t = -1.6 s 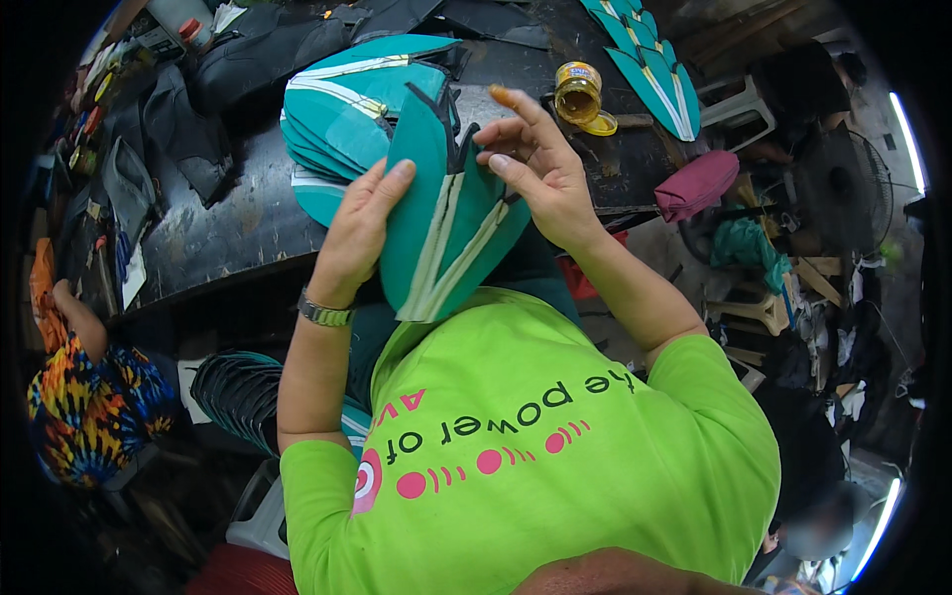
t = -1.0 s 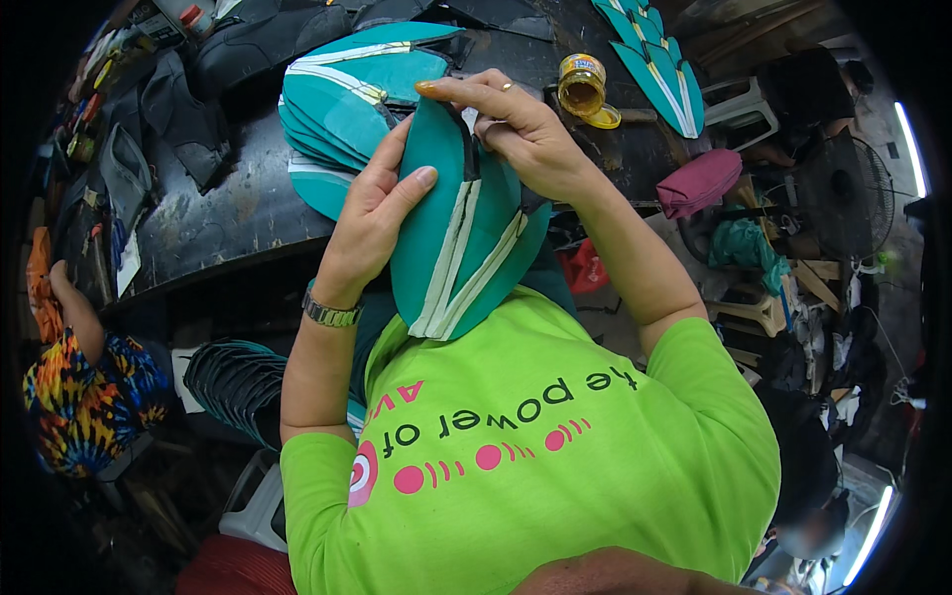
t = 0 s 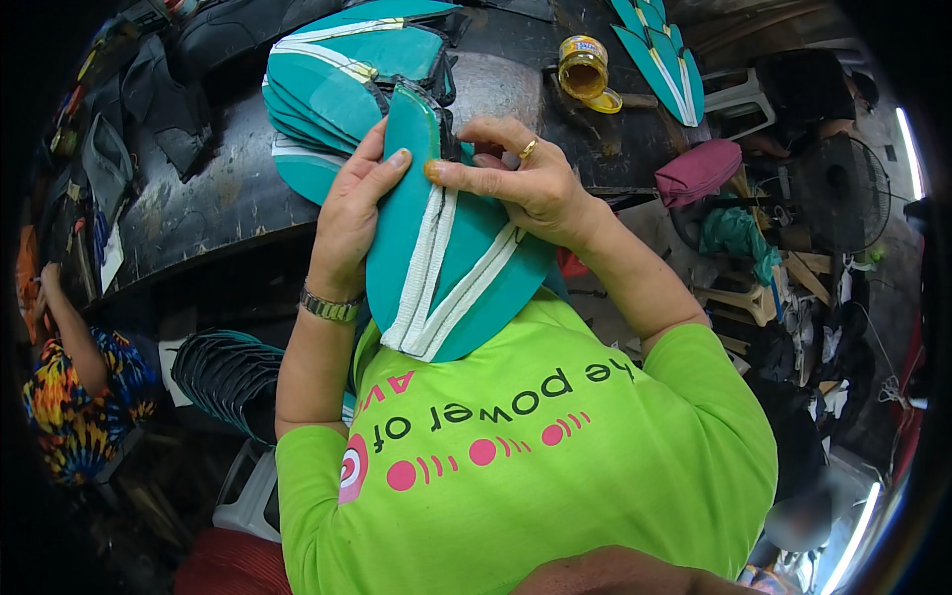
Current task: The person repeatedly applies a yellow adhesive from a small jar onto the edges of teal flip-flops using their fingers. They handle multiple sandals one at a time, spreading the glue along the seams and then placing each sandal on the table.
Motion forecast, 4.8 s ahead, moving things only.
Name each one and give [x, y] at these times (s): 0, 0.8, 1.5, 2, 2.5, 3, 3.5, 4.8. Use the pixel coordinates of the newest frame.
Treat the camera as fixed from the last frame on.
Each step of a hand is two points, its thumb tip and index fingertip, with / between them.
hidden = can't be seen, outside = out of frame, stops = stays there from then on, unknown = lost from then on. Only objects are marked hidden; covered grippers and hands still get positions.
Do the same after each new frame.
teal shoe upper with white V seams: [455, 245] [397, 178] [373, 165] [357, 156] [376, 146] [383, 138] [376, 133] [363, 158]
left hand: [400, 152]/[412, 111] [464, 198]/[474, 172] unknown
right hand: [485, 175]/[436, 174] [480, 151]/[543, 67] [555, 116]/[574, 87] [448, 183]/[426, 127] [477, 196]/[448, 159] [505, 238]/[478, 173] [480, 227]/[461, 169] [529, 134]/[543, 72]

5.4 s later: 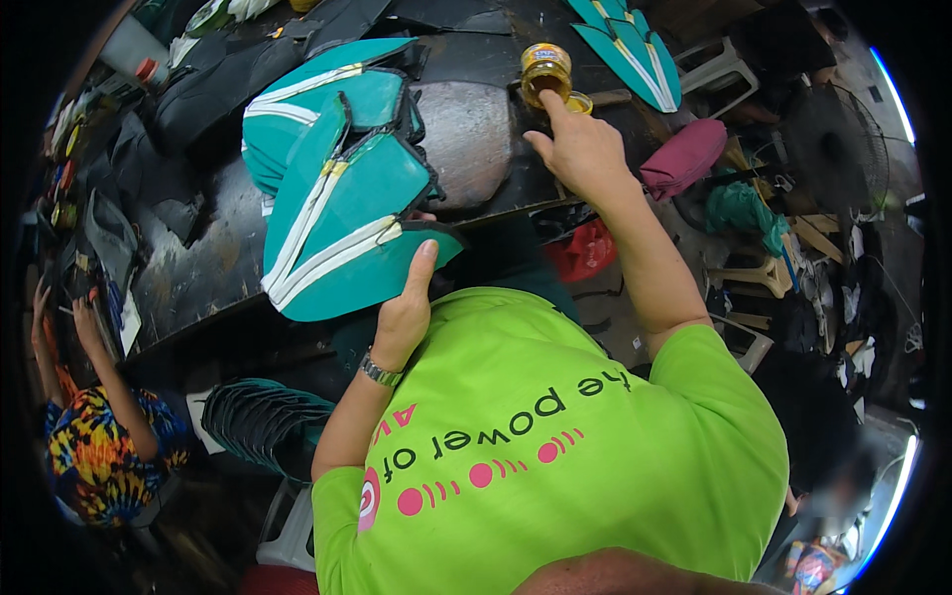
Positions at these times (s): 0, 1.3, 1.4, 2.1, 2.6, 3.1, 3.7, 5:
teal shoe upper with white V seams: [350, 211] [351, 214] [353, 213] [349, 190] [350, 198] [355, 201] [361, 188] [383, 124]
left hand: [426, 243]/[424, 220] [439, 260]/[444, 230] [438, 266]/[447, 236] [433, 257]/[434, 250] [442, 260]/[445, 251] [439, 278]/[431, 229] [415, 243]/[437, 230] [441, 251]/[442, 207]
right hand: [529, 135]/[547, 99] [431, 258]/[400, 217] [436, 257]/[404, 219] [531, 142]/[553, 93] [493, 208]/[463, 181] [452, 261]/[416, 242] [506, 301]/[468, 263] [401, 262]/[311, 295]

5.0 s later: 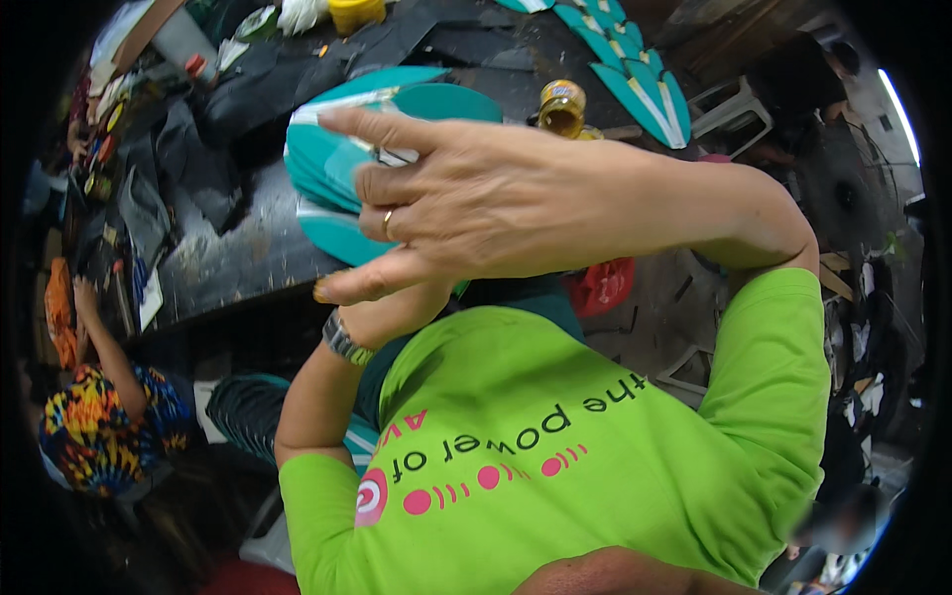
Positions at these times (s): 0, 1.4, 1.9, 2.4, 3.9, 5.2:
teal shoe upper with white V seams: [416, 141] outside [530, 22] hidden hidden hidden
teal shoe upper with white V seams: [351, 101] [351, 101] [351, 101] [368, 117] [475, 272] [430, 214]
left hand: [459, 264]/[463, 224] [341, 224]/[314, 204] [332, 222]/[323, 207] [385, 110]/[377, 67] [429, 207]/[431, 169] [440, 246]/[451, 219]
right hand: [423, 259]/[341, 276] outside [564, 138]/[558, 117] [547, 179]/[566, 129] [471, 165]/[427, 150] [487, 194]/[526, 113]

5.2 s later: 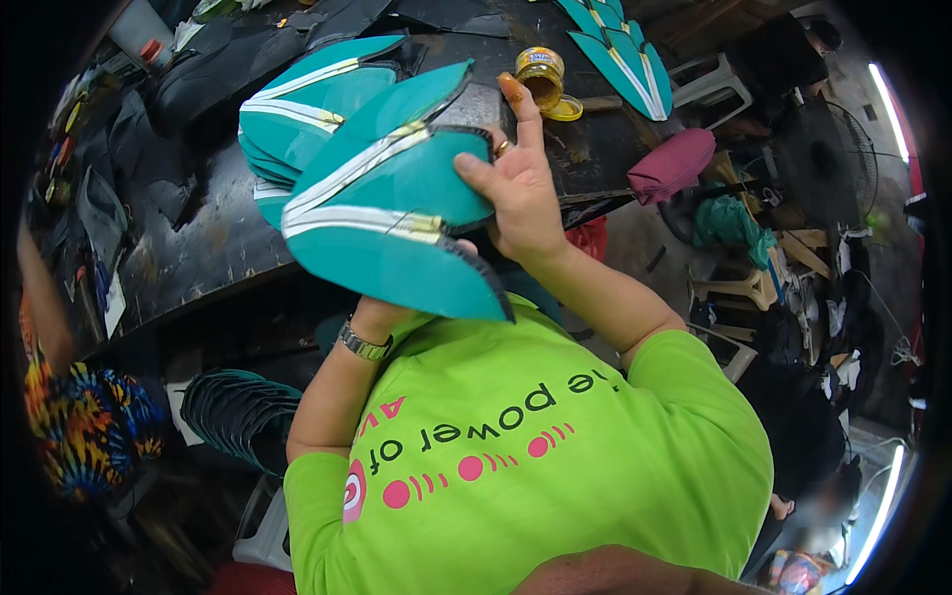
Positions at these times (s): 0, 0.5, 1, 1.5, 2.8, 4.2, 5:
teal shoe upper with white V seams: [394, 190] [316, 192] [347, 186] [353, 178] [312, 168] [342, 175] [338, 184]
left hand: [405, 224]/[417, 193] [359, 209]/[340, 176] [388, 219]/[366, 183] [379, 214]/[387, 175] [356, 179]/[353, 156] [414, 219]/[417, 203] [420, 235]/[427, 211]
right hand: [456, 166]/[500, 79] [516, 137]/[524, 92] [498, 135]/[504, 105] [431, 212]/[402, 177] [464, 212]/[480, 110] [483, 150]/[472, 120] [413, 241]/[389, 192]

